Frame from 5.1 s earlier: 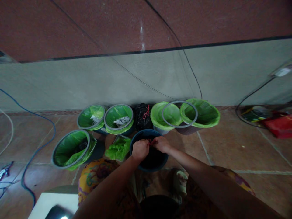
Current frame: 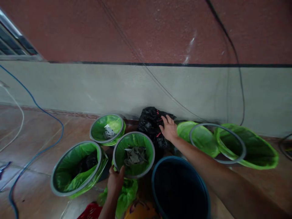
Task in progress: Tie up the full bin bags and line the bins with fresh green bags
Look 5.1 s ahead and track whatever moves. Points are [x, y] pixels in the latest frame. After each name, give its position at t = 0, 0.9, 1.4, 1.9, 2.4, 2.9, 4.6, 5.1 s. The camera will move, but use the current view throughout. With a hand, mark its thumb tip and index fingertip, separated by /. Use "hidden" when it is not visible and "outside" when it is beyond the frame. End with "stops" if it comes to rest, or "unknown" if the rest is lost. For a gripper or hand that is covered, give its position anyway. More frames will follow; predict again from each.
black bin bag with red drawstring: [154, 120] [136, 124] stops
fresh green bin bag: [122, 193] [122, 193] [122, 193] [122, 193] [122, 193] [120, 192] [129, 188] [177, 181]
blue plastic bin: [181, 189] [181, 189] [181, 189] [181, 192] [185, 202] stops
clear packet of green bags: [121, 198] [121, 198] [121, 198] [121, 198] [121, 198] [120, 199] hidden [116, 206]
left hand: [122, 167]/[114, 167] [123, 167]/[120, 169] unknown
right hand: [161, 125]/[163, 116] [157, 135]/[156, 128] [215, 172]/[208, 165] [207, 211]/[200, 200] [194, 198]/[188, 195] [173, 191]/[172, 187] [140, 181]/[136, 177] [222, 208]/[203, 183]

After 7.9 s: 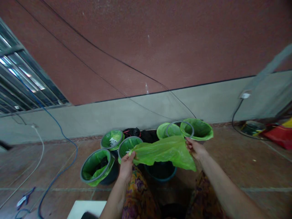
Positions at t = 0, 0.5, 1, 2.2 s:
fresh green bin bag: [163, 153] [157, 160] [161, 153] [172, 162]
left hand: [136, 152]/[137, 153] [127, 148]/[130, 147] unknown
right hand: [185, 138]/[186, 140] [177, 178]/[172, 166] [200, 146]/[199, 146] [175, 136]/[175, 135]

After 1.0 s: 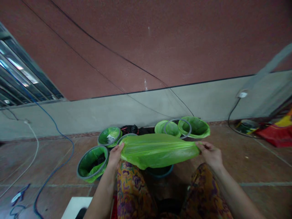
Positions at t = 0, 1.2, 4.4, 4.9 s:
fresh green bin bag: [159, 151] [170, 160] [156, 161] [159, 160]
right hand: [197, 144]/[196, 144] [174, 134]/[173, 133] unknown

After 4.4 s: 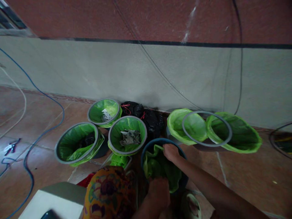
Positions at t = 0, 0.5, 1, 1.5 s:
left hand: [167, 192]/[167, 186] [159, 147]/[159, 147] [153, 142]/[153, 144] [163, 144]/[163, 136]

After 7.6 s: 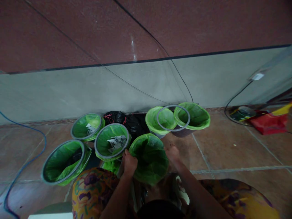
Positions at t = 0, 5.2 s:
left hand: [132, 158]/[129, 151] [137, 167]/[138, 167]
right hand: [165, 147]/[166, 144] [163, 164]/[162, 161]

